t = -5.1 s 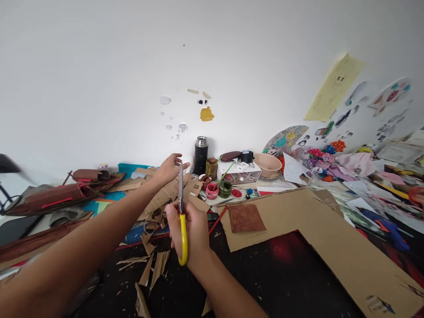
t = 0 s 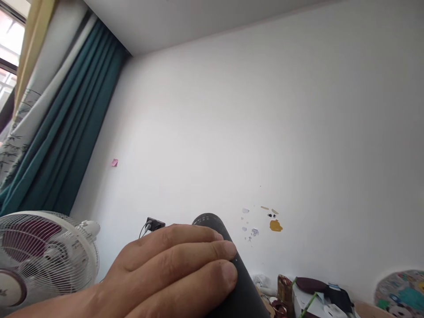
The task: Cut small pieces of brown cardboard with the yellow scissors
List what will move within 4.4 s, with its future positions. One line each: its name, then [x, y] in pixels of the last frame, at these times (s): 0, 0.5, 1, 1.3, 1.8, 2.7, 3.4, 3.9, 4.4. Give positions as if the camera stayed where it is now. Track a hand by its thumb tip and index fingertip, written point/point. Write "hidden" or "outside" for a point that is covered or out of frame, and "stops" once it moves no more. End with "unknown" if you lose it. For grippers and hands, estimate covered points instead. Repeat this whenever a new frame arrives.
black steel thermos: hidden hidden [221, 249] [236, 242] [263, 254] [243, 241] [302, 303] outside outside

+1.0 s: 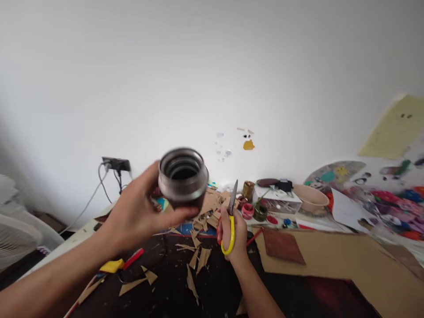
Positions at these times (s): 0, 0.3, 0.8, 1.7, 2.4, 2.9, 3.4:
yellow and red handled scissors: hidden [229, 218] [220, 225] [207, 233] [196, 236] [181, 246] hidden
black steel thermos: [184, 181] [209, 166] [235, 171] [217, 164] [264, 199] [260, 226] [257, 238]
left hand: [197, 205]/[190, 172] [216, 170]/[208, 159] [241, 173]/[234, 166] [223, 165]/[217, 158] [271, 203]/[267, 189] [263, 239]/[267, 219] [253, 258]/[266, 231]

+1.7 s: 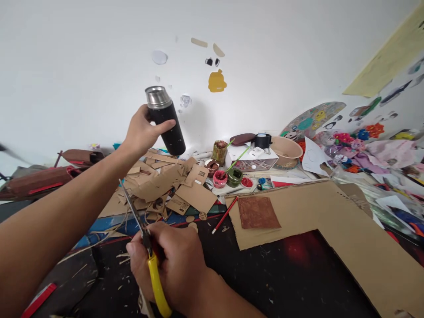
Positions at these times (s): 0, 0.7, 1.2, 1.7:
yellow and red handled scissors: [150, 253] [136, 255] [108, 282] hidden
black steel thermos: [166, 121] [240, 172] [235, 212] [231, 232]
left hand: [176, 123]/[165, 111] [250, 180]/[244, 154] [239, 234]/[243, 197] [226, 271]/[243, 216]
right hand: [127, 249]/[140, 257] [111, 261]/[133, 259] [81, 292]/[98, 259] unknown

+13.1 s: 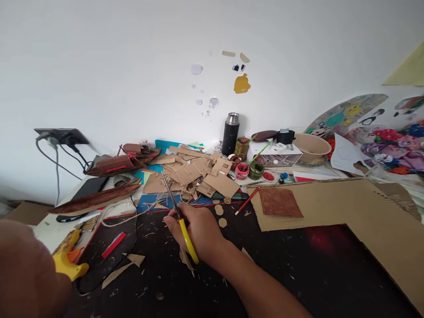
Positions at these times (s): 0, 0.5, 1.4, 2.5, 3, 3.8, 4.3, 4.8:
yellow and red handled scissors: [180, 219] [181, 222] [164, 241] hidden hidden [154, 262] [194, 188] [205, 195]
small triangular brown cardboard piece: [246, 254] [246, 254] [246, 254] [246, 254] [247, 263] [179, 167] [163, 154] [182, 167]
right hand: [162, 221]/[169, 219] [165, 221]/[168, 224] [149, 241]/[159, 235] [127, 276]/[130, 263] unknown

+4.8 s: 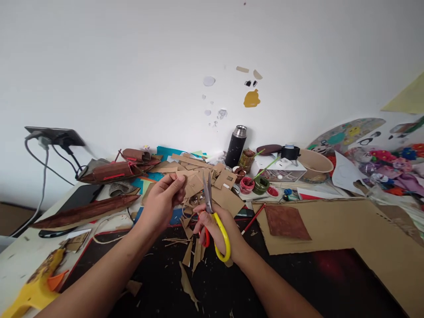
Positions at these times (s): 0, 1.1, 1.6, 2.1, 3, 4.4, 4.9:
small triangular brown cardboard piece: [191, 184] [191, 188] [191, 189] [192, 189] [191, 191] stops
left hand: [188, 176]/[178, 184] [198, 185]/[192, 192] [202, 188]/[197, 194] [204, 191]/[197, 194] [204, 192]/[196, 193] [203, 196]/[194, 193] [205, 198]/[195, 196]
right hand: [198, 211]/[194, 213] [193, 215]/[195, 220] [193, 215]/[198, 223] unknown

